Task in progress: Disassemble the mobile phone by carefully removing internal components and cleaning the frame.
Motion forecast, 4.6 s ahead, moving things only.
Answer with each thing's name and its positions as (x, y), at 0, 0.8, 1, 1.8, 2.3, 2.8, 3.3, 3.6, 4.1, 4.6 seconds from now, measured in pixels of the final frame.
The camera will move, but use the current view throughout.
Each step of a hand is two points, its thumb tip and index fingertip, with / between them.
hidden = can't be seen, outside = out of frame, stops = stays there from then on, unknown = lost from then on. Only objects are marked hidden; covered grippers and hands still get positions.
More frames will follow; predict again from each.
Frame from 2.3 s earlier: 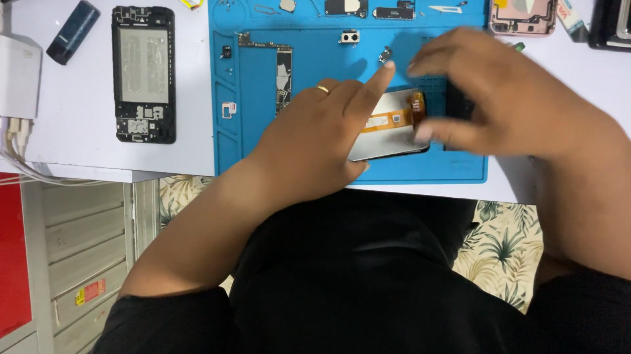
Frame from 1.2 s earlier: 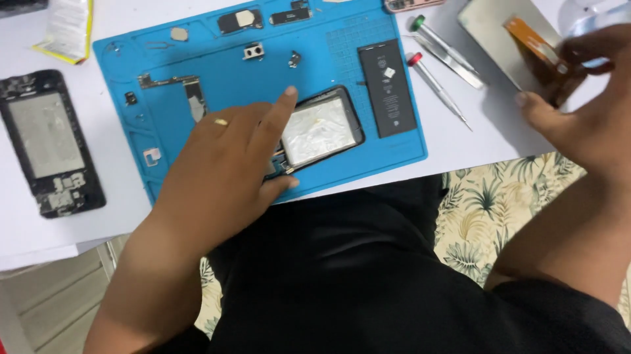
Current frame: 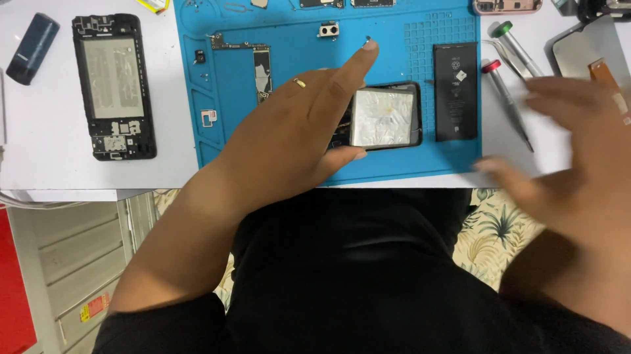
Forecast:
silver phone battery with printed label: (383, 118) (369, 91) (417, 88) (491, 86) (490, 85) (497, 83) (503, 81) stops
black phone midframe with silver plate: (114, 87) (114, 87) (114, 87) (112, 75) (127, 38) (380, 100) (389, 64) (357, 59) (327, 35) (329, 20)
left hand: (360, 156)/(368, 56) (378, 146)/(317, 11) (284, 87)/(242, 13) (160, 109)/(83, 95) (165, 96)/(106, 48) (334, 142)/(386, 40) (352, 39)/outside outside/(334, 14) outside outside
right hand: (477, 170)/(525, 100) (369, 119)/(377, 74) (421, 89)/(416, 74) (481, 85)/(537, 30) (480, 82)/(522, 43) (459, 79)/(477, 24) (431, 108)/(457, 76) (428, 104)/(432, 82) (368, 137)/(378, 111) (341, 129)/(330, 101)

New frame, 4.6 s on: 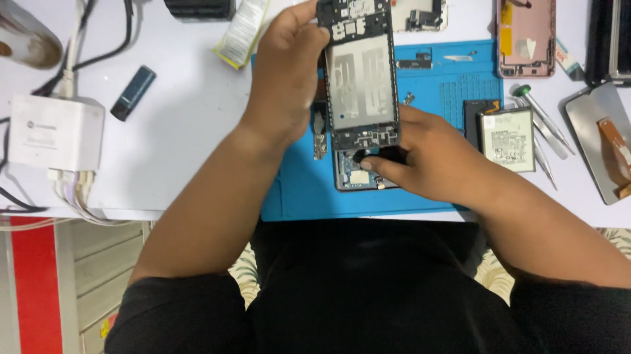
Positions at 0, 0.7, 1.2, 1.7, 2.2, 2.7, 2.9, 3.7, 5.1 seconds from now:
black phone midframe with silver plate: (361, 75) (348, 27) (359, 31) (369, 29) (411, 25) (435, 107) (422, 140) (426, 113) (387, 58)
small green circuit board with blue wire: hidden (399, 123) (427, 96) (459, 45) (478, 16) (448, 52) (407, 77) (482, 30) (461, 103)
left hand: (321, 32)/outside (302, 10)/outside (312, 18)/outside (314, 42)/outside (342, 66)/outside (360, 51)/(404, 86) (374, 51)/(436, 91) (377, 57)/(427, 76) (357, 48)/(369, 21)
right hand: (367, 165)/(358, 141) (408, 107)/(407, 99) (439, 93)/(446, 80) (463, 61)/(467, 43) (477, 35)/(496, 12) (452, 66)/(461, 42) (416, 85)/(420, 66) (485, 41)/(501, 22) (470, 99)/(448, 100)

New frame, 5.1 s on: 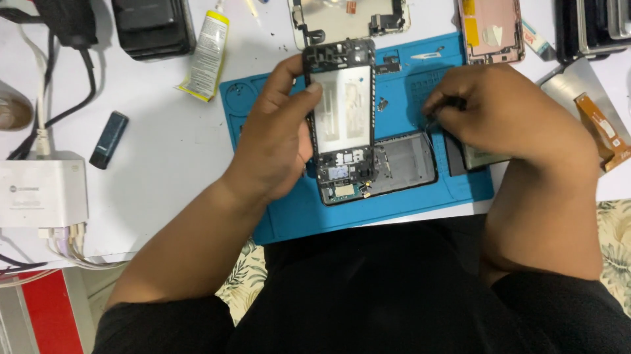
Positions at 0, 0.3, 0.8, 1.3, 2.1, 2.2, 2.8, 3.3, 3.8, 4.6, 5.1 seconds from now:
black phone midframe with silver plate: (341, 111) (316, 94) (309, 90) (312, 94) (307, 94) (307, 93) (318, 106) (346, 134) (366, 153) stops
small round black vibration motor: (370, 173) (370, 173) (373, 171) (376, 168) (368, 163) (368, 164) hidden hidden (391, 99) stops
left hand: (317, 88)/(325, 59) (282, 71)/(284, 48) (270, 64)/(271, 38) (274, 67)/(280, 45) (268, 65)/(275, 43) (268, 66)/(275, 43) (287, 75)/(296, 54) (324, 102)/(330, 85) (348, 127)/(356, 108) (348, 128)/(360, 100) (353, 133)/(360, 106)
right hand: (444, 110)/(422, 112) (423, 121)/(415, 111) (375, 189)/(363, 179) (386, 178)/(377, 166) (379, 174)/(395, 170) (379, 176)/(397, 173) (373, 196)/(392, 183) (414, 130)/(398, 109) (394, 104)/(410, 100) (401, 90)/(401, 82) (393, 98)/(398, 95)

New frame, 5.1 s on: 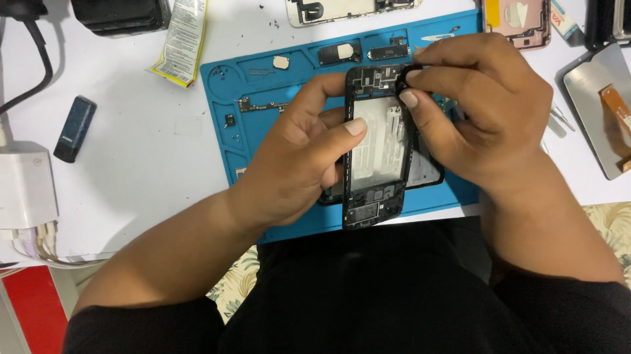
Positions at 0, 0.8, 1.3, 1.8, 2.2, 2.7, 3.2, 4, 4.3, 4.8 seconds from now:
black phone midframe with silver plate: (379, 146) (372, 144) (291, 81) (294, 78) (312, 98) (342, 113) (366, 136) (384, 155) stops
small green circuit board with blue wire: (442, 100) (442, 100) (442, 100) (442, 100) (434, 105) (437, 97) (478, 97) (403, 88) (394, 88) (427, 94)
small round black vibration motor: (404, 81) hidden hidden hidden hidden (366, 47) (401, 73) hidden hidden hidden
left hand: (361, 124)/(369, 93) (352, 120)/(359, 87) (230, 40)/(236, 31) (239, 40)/(241, 32) (281, 51)/(285, 32) (318, 67)/(331, 47) (346, 98)/(360, 82) (369, 117)/(387, 104) (364, 117)/(387, 103) (358, 113)/(385, 100)
right hand: (408, 85)/(415, 80) (403, 101)/(403, 69) (382, 156)/(368, 138) (446, 61)/(453, 64) (454, 117)/(433, 88) (450, 115)/(438, 87) (480, 117)/(472, 86) (418, 84)/(418, 69) (405, 90)/(415, 84) (444, 96)/(450, 79)

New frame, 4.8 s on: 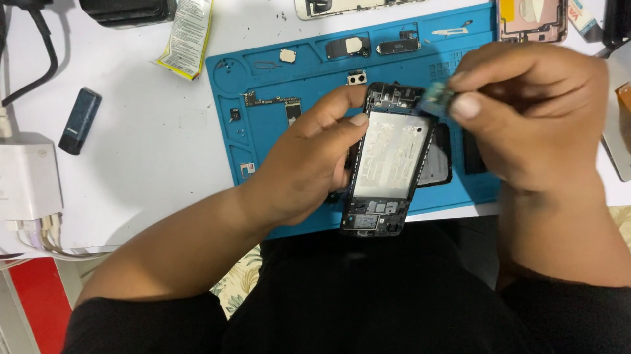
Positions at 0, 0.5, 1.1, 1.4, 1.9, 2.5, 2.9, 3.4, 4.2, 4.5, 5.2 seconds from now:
black phone midframe with silver plate: (388, 159) (385, 161) (383, 164) (382, 169) (385, 171) (381, 182) (381, 183) (386, 179) (394, 180) (400, 181) (416, 165)
small green circuit board with blue wire: (436, 99) (389, 100) (380, 102) (374, 109) (383, 114) (388, 129) (385, 127) (384, 122) (386, 120) (390, 117) (417, 89)
left hand: (363, 117)/(391, 104) (364, 118)/(388, 100) (366, 116)/(388, 114) (367, 121)/(375, 132) (370, 122)/(370, 138) (369, 122)/(374, 144) (368, 120)/(378, 142) (362, 114)/(381, 134) (362, 125)/(395, 95) (369, 134)/(391, 86) (385, 175)/(403, 67)
right hand: (453, 101)/(460, 84) (402, 98)/(406, 97) (389, 108)/(396, 86) (387, 116)/(392, 99) (402, 104)/(398, 105) (402, 119)/(394, 126) (399, 122)/(403, 139) (401, 114)/(405, 131) (403, 112)/(410, 128) (409, 105)/(415, 124) (438, 74)/(453, 99)

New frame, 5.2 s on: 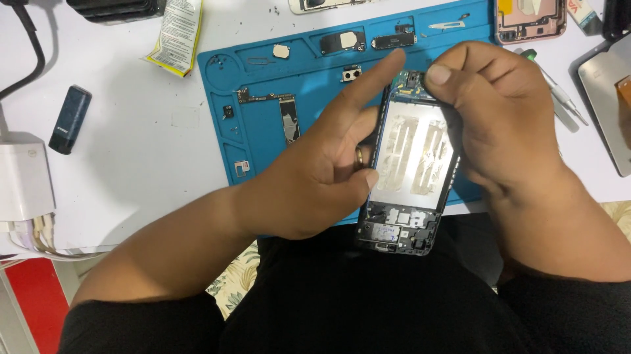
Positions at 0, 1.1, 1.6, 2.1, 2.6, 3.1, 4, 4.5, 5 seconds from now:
black phone midframe with silver plate: (412, 162) (417, 148) (396, 162) (403, 173) (397, 176) (397, 176) (351, 54) (324, 71) (332, 95)
small green circuit board with blue wire: (412, 85) (427, 62) (415, 88) (412, 96) (414, 97) (413, 97) hidden hidden hidden
left hand: (380, 172)/(397, 62) (358, 136)/(401, 91) (388, 125)/(406, 109) (388, 127)/(405, 125) (383, 136)/(402, 124) (389, 134)/(402, 121) (357, 115)/(361, 77) (237, 50)/(345, 21) (261, 56)/(364, 40)
right hand: (434, 69)/(449, 94) (451, 53)/(454, 71) (446, 64)/(422, 86) (423, 95)/(419, 106) (429, 78)/(435, 106) (432, 78)/(438, 107) (396, 117)/(403, 113) (361, 146)/(387, 145) outside

